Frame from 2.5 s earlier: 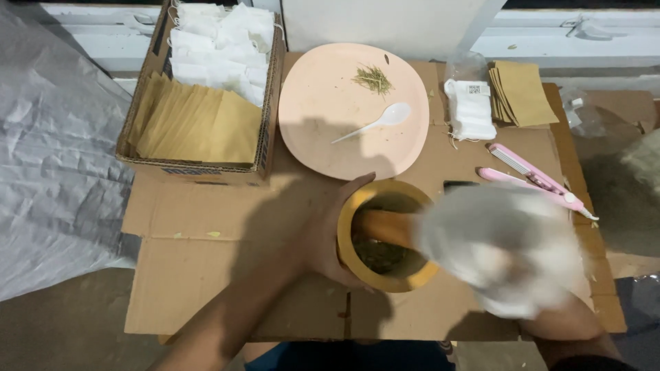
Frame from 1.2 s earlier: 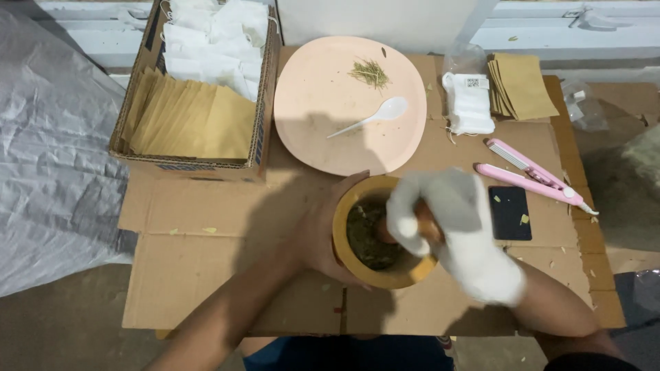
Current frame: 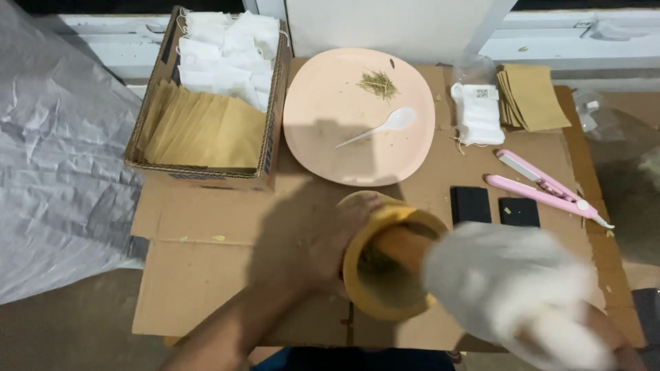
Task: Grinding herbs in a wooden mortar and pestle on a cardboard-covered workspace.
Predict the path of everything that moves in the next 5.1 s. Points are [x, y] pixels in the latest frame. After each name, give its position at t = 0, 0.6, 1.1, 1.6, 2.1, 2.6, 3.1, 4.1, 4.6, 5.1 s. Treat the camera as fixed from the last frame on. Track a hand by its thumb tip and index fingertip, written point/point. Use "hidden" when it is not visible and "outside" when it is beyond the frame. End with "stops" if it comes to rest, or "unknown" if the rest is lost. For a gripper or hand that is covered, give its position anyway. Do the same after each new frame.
wooden mortar: [392, 258] [381, 244] [344, 214] [352, 213] [367, 220] [375, 229] [378, 231] [379, 235] [371, 234] [376, 224]
wooden pestle: [425, 260] [384, 264] [373, 265] [369, 257] [377, 254] [399, 256] [411, 246] [421, 250] [399, 234] [403, 228]
left hand: [373, 297]/[387, 210] [341, 252]/[366, 211] [316, 235]/[308, 234] [309, 206]/[314, 194] [338, 234]/[333, 201] [360, 249]/[352, 202] [339, 222]/[347, 187] [366, 267]/[359, 204] [356, 252]/[355, 189] [354, 238]/[350, 187]

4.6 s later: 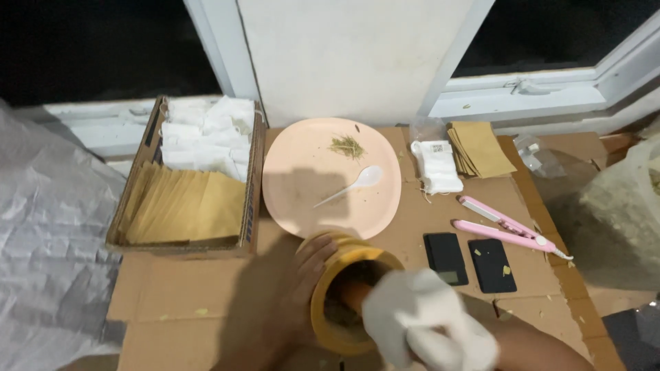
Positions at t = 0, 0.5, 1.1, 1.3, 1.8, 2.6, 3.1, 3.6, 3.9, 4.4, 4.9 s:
wooden pestle: [368, 302] [370, 298] [389, 328] [388, 329] [385, 333] [375, 297] [364, 301] [385, 308] [396, 317] [392, 304] [374, 302]
left hand: [337, 313]/[331, 249] [334, 300]/[326, 250] [347, 315]/[321, 243] [350, 315]/[323, 243] [341, 309]/[334, 245] [384, 323]/[377, 261] [352, 338]/[325, 235] [354, 335]/[326, 234] [360, 335]/[324, 238] [354, 339]/[327, 235] [350, 337]/[315, 234]
right hand: [403, 324]/[424, 357] [382, 355]/[423, 364] [404, 341]/[423, 370] [404, 334]/[422, 369] outside [419, 270]/[393, 303] [395, 292]/[400, 335] [413, 292]/[424, 335] [461, 321]/[444, 362] [432, 295]/[440, 342] [394, 292]/[413, 342]

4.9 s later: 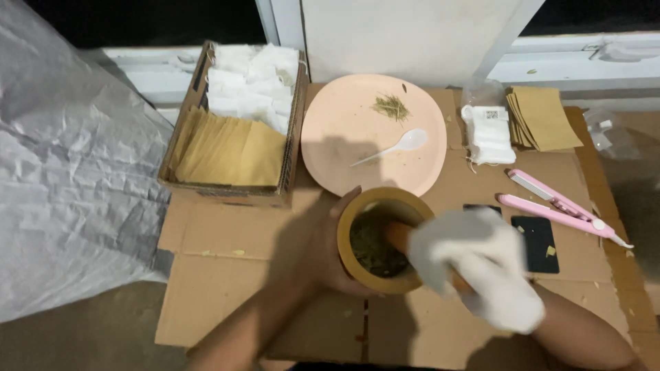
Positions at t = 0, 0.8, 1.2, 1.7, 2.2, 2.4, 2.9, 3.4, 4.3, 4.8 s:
wooden pestle: [421, 250] [415, 239] [412, 235] [414, 218] [430, 233] [408, 244] [407, 241] [412, 249] [383, 228] [385, 233]
right hand: [446, 240]/[456, 294] [425, 215]/[425, 239] [425, 259]/[433, 217] [411, 196]/[411, 198] [451, 214]/[449, 229] [426, 248]/[415, 234] [407, 230]/[420, 241] [408, 234]/[433, 249] [400, 197]/[396, 226] [412, 235]/[399, 238]

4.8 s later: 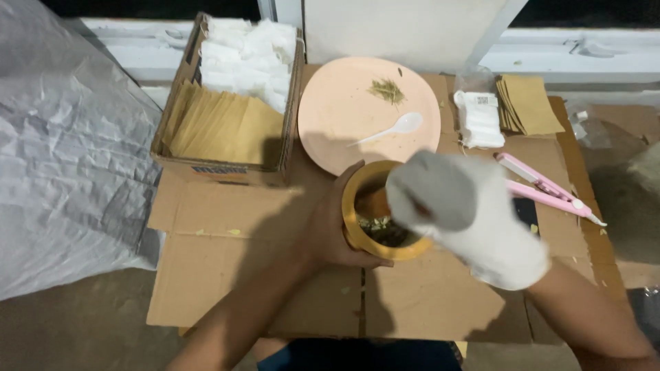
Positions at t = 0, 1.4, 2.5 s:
wooden mortar: [387, 210] [390, 212] [400, 202]
wooden pestle: [392, 203] [419, 216] [441, 194]
left hand: [385, 267]/[361, 162] [382, 267]/[372, 160] [398, 253]/[386, 163]
right hand: [417, 205]/[406, 207] [423, 177]/[425, 230] [496, 205]/[463, 207]

